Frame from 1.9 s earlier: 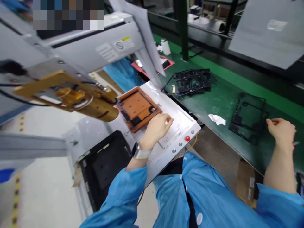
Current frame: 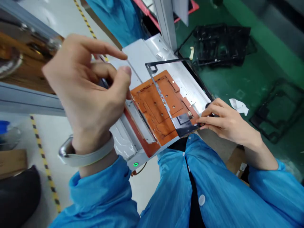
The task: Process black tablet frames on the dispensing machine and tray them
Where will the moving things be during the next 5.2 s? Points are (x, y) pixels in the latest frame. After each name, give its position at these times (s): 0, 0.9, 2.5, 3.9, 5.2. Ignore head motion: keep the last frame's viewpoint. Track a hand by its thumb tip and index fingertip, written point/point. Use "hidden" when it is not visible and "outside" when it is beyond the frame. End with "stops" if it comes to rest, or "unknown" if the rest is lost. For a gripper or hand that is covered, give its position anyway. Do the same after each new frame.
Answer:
black tablet frame: (177, 95) (182, 99) (232, 94) (276, 116) (276, 116)
orange hinged fixture lid: hidden (140, 107) hidden (166, 112) (166, 112)
pink pointed tool: outside outside outside outside (274, 120)
right hand: (201, 126)/(194, 124) (214, 131)/(198, 133) (229, 122)/(226, 120) outside/(302, 155) (265, 121)/(261, 123)

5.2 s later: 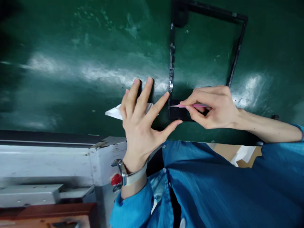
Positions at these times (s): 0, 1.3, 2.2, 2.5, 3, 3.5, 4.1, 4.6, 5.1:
pink pointed tool: (191, 106) (188, 109) (188, 110) (187, 108) (187, 109) (188, 108) (196, 104) (195, 106) (187, 116)
left hand: (179, 120)/(171, 93) (180, 121)/(173, 92) (180, 121)/(173, 93) (179, 121)/(173, 93) (179, 119)/(172, 93) (173, 117)/(169, 95) (163, 110)/(163, 114) (163, 109)/(163, 113) (155, 106)/(151, 109)
right hand: (187, 105)/(187, 110) (185, 107)/(182, 110) (183, 111)/(182, 113) (182, 110)/(181, 111) (182, 109)/(181, 110) (182, 107)/(180, 107) (181, 105)/(180, 106) (181, 107)/(178, 106) (182, 113)/(178, 115)

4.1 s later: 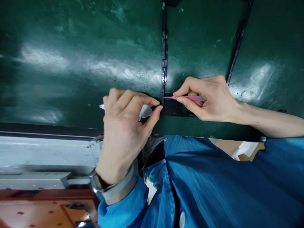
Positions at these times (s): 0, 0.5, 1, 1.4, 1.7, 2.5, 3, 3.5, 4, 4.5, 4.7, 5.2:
pink pointed tool: (186, 98) (184, 100) (179, 110) (178, 109) (178, 109) (181, 103) (180, 104) (180, 107) (179, 106) stops
left hand: (157, 104)/(159, 108) (159, 103)/(159, 107) (149, 100)/(145, 103) (159, 105)/(161, 108) (162, 103)/(163, 108) (168, 110)/(164, 85) (171, 110)/(165, 89) (169, 109)/(165, 89) (168, 113)/(166, 86) (169, 113)/(167, 86) (170, 114)/(166, 86) (167, 113)/(166, 86)
right hand: (176, 98)/(177, 99) (177, 100)/(175, 100) (178, 107)/(176, 109) (178, 107)/(177, 109) (178, 107)/(178, 109) (177, 101)/(167, 101) (177, 102)/(167, 103) (177, 104)/(165, 104) stops

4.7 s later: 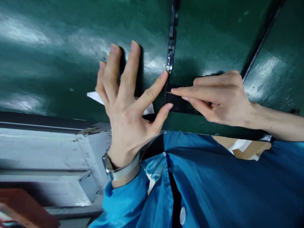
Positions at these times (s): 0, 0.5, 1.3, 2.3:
pink pointed tool: (188, 96) (188, 96) (193, 89) hidden
left hand: (175, 108)/(174, 71) (171, 106)/(173, 72) (170, 104)/(172, 80) outside
right hand: (187, 94)/(170, 93) (186, 95)/(169, 94) (186, 90)/(177, 87) (64, 73)/(65, 63)

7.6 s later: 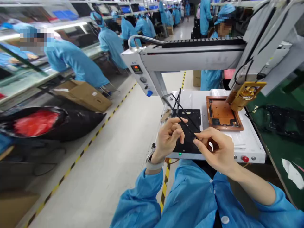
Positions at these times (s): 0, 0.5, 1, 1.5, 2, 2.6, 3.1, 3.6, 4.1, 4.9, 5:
black tablet frame: (183, 120) (170, 123) (149, 128) (158, 126) (184, 130) stops
black hinged fixture lid: (174, 117) (169, 118) (156, 121) (156, 122) (159, 116) (172, 114) (184, 130) stops
left hand: (183, 127)/(187, 122) (169, 127)/(171, 128) (136, 125)/(140, 128) (135, 122)/(138, 126) (137, 125)/(140, 132) (180, 138)/(177, 137) (214, 158)/(211, 154) (209, 156)/(211, 157) (212, 158)/(213, 160) (223, 172)/(219, 175) (224, 175)/(218, 176)
right hand: (195, 140)/(195, 138) (179, 146)/(177, 141) (167, 176)/(154, 146) (165, 167)/(156, 158) (184, 144)/(177, 139) (182, 155)/(178, 148) (227, 161)/(224, 157) (216, 153)/(212, 151) (216, 155)/(216, 158) (261, 153)/(256, 153) (264, 157)/(259, 158)

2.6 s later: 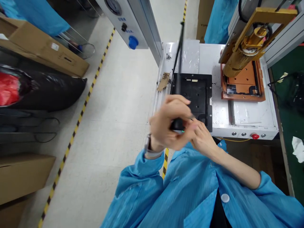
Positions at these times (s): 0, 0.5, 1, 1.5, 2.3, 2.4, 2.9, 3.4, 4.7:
black tablet frame: (242, 79) (242, 79) (242, 79) (242, 79) (242, 79) (242, 79) (242, 79) (242, 79) (235, 103)
orange hinged fixture lid: (242, 79) (242, 79) (242, 79) (242, 79) (242, 79) (242, 79) (242, 79) (242, 79) (213, 85)
black hinged fixture lid: (178, 79) (191, 104) stops
left hand: (199, 122)/(195, 121) (230, 140)/(226, 136) (228, 141)/(231, 141) (229, 140)/(229, 143) (232, 151)/(227, 153) (231, 152)/(225, 153) (232, 155)/(229, 156) (242, 162)/(240, 162) (274, 120)/(263, 104)
right hand: (188, 134)/(183, 125) (241, 142)/(238, 138) (240, 139)/(235, 136) (236, 139)/(235, 142) (278, 134)/(271, 133) (279, 138)/(270, 137) (271, 144)/(259, 149) (281, 122)/(273, 122) (237, 130)/(237, 132)

